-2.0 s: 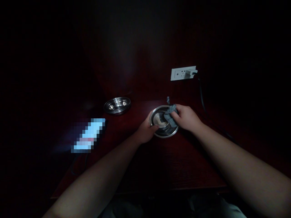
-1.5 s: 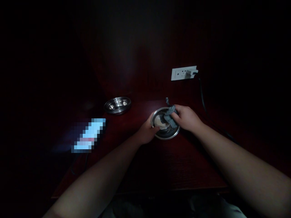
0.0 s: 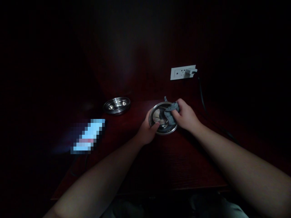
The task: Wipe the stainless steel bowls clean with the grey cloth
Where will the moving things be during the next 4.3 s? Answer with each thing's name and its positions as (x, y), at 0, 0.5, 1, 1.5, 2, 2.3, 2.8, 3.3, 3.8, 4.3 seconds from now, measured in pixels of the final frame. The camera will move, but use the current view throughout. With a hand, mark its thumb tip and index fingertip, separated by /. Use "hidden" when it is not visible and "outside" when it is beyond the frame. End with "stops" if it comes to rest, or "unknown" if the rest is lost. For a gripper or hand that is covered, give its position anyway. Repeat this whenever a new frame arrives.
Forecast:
right hand: (172, 110)/(175, 110) (169, 110)/(171, 113) (170, 108)/(169, 112) (171, 109)/(171, 113) (171, 111)/(173, 113) (171, 112)/(172, 114) (171, 106)/(169, 110) stops

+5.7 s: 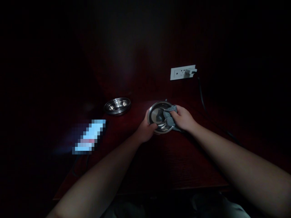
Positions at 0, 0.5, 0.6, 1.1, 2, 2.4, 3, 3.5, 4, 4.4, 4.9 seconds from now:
grey cloth: (170, 115) (170, 116) (170, 116) (170, 115) (170, 114) (171, 114) (171, 113) (171, 113) (171, 113) (173, 109) (172, 113)
left hand: (158, 125)/(156, 108) (160, 126)/(157, 111) (162, 126)/(157, 110) (161, 122)/(155, 110) (159, 124)/(157, 111) (164, 127)/(159, 112) (162, 125)/(162, 120) (159, 126)/(159, 118) (159, 126)/(158, 116) (158, 123)/(157, 112) (154, 123)/(158, 112)
right hand: (169, 110)/(168, 113) (170, 111)/(169, 113) (170, 111)/(169, 113) (169, 109)/(168, 113) (170, 111)/(172, 114) (170, 111)/(174, 113) (171, 109)/(174, 112) (172, 111)/(176, 112) (173, 114)/(178, 113) (171, 113)/(170, 108) (170, 114)/(163, 108)

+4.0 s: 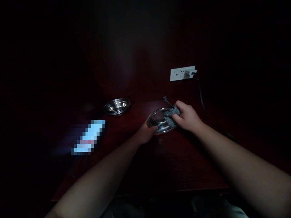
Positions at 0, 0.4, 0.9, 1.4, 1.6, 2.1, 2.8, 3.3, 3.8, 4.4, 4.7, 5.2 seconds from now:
stainless steel bowl: (162, 121) (162, 118) (163, 115) (163, 116) (162, 117) (162, 118) (161, 118) (160, 117) (160, 117) (164, 123) (166, 125) (162, 121)
grey cloth: (171, 114) (172, 109) (172, 114) (171, 114) (170, 115) (172, 113) (173, 115) (171, 114) (171, 114) (170, 115) (170, 115) (165, 111)
left hand: (159, 127)/(158, 116) (158, 123)/(157, 113) (154, 124)/(157, 112) (154, 124)/(158, 114) (154, 122)/(157, 114) (155, 119)/(157, 113) (156, 120)/(157, 115) (155, 120)/(155, 113) (155, 121)/(155, 114) (159, 127)/(162, 117) (160, 128)/(163, 118) (157, 126)/(158, 115)
right hand: (172, 114)/(178, 113) (171, 113)/(170, 109) (169, 115)/(163, 109) (169, 116)/(163, 108) (169, 116)/(162, 108) (171, 113)/(175, 111) (173, 106)/(172, 111) (172, 107)/(175, 106) (173, 106)/(173, 110) (172, 109)/(176, 112) (171, 111)/(173, 111) (171, 110)/(167, 106)

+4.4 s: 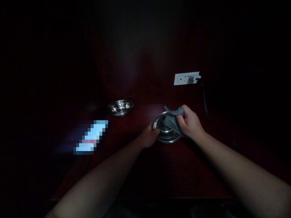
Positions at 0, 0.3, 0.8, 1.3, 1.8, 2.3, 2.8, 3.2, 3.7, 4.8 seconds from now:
stainless steel bowl: (167, 127) (169, 129) (165, 125) (166, 125) (167, 127) (165, 121) (164, 118) stops
grey cloth: (173, 119) (174, 119) (169, 115) (170, 114) (170, 116) (173, 115) (172, 120) stops
left hand: (162, 131)/(166, 121) (163, 132)/(167, 122) (160, 129)/(161, 118) (161, 130)/(163, 120) (162, 132)/(165, 123) (166, 127)/(161, 116) (166, 127)/(156, 110) (159, 126)/(156, 111) (159, 128)/(158, 112) (165, 128)/(155, 109)
right hand: (176, 114)/(180, 117) (175, 116)/(177, 115) (175, 114)/(170, 110) (172, 114)/(177, 116) (170, 115)/(176, 118) (173, 112)/(177, 116) (170, 115)/(170, 119) (171, 115)/(170, 121) (173, 115)/(173, 120) (173, 113)/(172, 120)

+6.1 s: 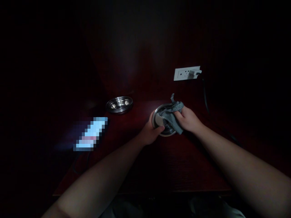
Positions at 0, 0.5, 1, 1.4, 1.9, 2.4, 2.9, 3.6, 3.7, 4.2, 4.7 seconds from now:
left hand: (166, 127)/(160, 110) (163, 123)/(156, 108) (164, 125)/(160, 111) (165, 123)/(157, 107) (165, 123)/(161, 112) (166, 123)/(159, 109) (164, 121)/(161, 113) (165, 124)/(162, 113) (166, 124)/(161, 112) (166, 126)/(162, 113) (166, 122)/(160, 111)

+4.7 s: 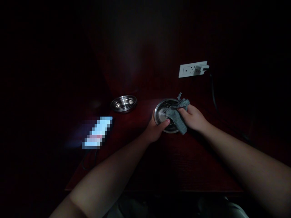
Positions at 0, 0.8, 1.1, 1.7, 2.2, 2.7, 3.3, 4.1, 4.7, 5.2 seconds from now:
stainless steel bowl: (168, 116) (174, 126) (170, 116) (170, 124) (172, 128) (172, 125) (168, 119) (174, 130) (172, 125) (171, 119)
grey cloth: (177, 115) (179, 120) (179, 114) (177, 119) (179, 122) (178, 118) (176, 117) (178, 120) (179, 115) (183, 110)
left hand: (171, 120)/(164, 109) (171, 126)/(171, 122) (167, 118)/(166, 113) (167, 121)/(168, 118) (168, 122)/(170, 118) (166, 118)/(170, 116) (161, 119)/(168, 119) (167, 121)/(174, 128) (160, 113)/(178, 124) (156, 112)/(179, 120)
right hand: (178, 107)/(176, 110) (176, 113)/(176, 116) (179, 107)/(176, 110) (176, 112)/(176, 115) (175, 115)/(176, 116) (177, 112)/(178, 112) (176, 110)/(173, 111) (177, 116)/(180, 118) (179, 111)/(183, 113) (184, 107)/(188, 105)

